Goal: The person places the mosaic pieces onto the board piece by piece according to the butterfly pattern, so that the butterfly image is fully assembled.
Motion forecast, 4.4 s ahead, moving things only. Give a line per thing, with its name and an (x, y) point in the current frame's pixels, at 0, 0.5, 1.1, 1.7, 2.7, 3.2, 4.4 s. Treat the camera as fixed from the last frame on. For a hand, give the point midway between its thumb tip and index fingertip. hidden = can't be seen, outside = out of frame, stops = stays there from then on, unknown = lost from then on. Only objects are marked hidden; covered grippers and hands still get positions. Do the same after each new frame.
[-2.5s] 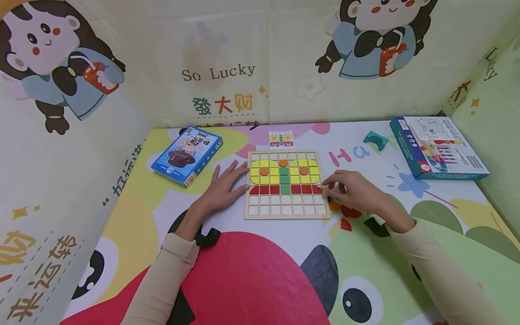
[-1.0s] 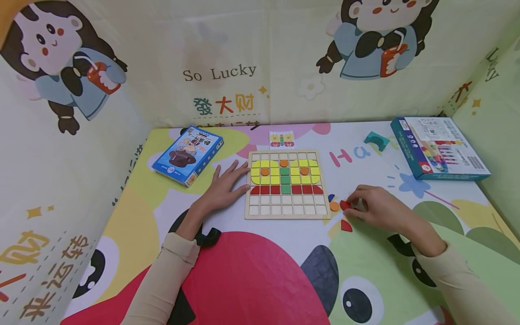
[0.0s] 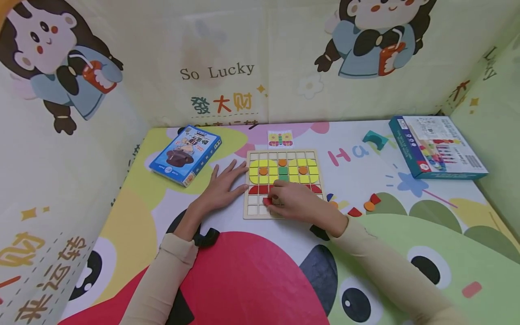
red quarter-circle mosaic piece: (266, 201) (253, 199) stops
orange round mosaic piece: (333, 204) (333, 204) (333, 204) hidden (330, 204) (297, 201) (264, 199)
right hand: (269, 209) (252, 205) (265, 203) (324, 205) (331, 208) (298, 206) (262, 204)

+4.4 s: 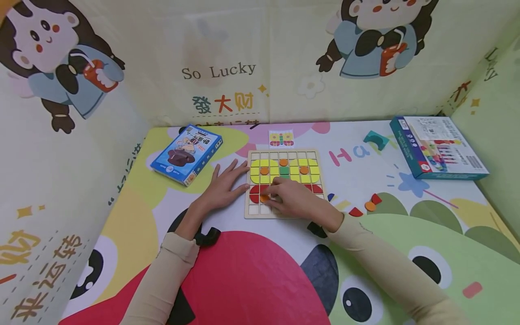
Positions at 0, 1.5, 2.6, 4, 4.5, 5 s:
blue semicircle mosaic piece: (331, 197) (330, 194) (300, 197) (286, 195) stops
right hand: (263, 203) (332, 202) (300, 203) (301, 199) (343, 208) (356, 217)

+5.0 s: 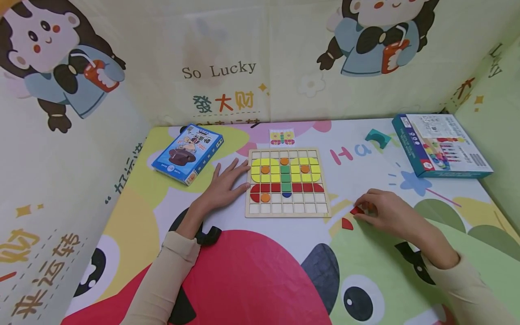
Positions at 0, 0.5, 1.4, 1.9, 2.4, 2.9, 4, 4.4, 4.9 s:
red quarter-circle mosaic piece: (356, 210) (347, 207) (279, 197) stops
red quarter-circle mosaic piece: (347, 224) (347, 224) (347, 224) (347, 224) (347, 224) (347, 224) (344, 217) (341, 217) (313, 201)
right hand: (357, 216) (346, 214) (278, 203) (273, 202) (286, 198) (333, 216) (342, 225) (344, 223) (316, 208)

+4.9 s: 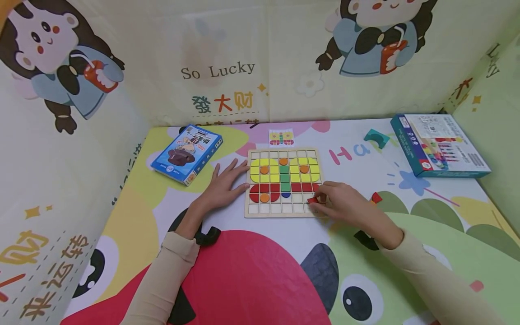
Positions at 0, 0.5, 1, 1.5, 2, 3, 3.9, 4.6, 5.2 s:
red quarter-circle mosaic piece: (312, 200) (296, 196) stops
orange round mosaic piece: (370, 205) (370, 205) (370, 205) (370, 204) (370, 204) (320, 196) (308, 196) stops
right hand: (315, 208) (297, 201) (303, 201) (347, 203) (371, 210) (320, 203) (306, 201) (360, 196) (371, 203)

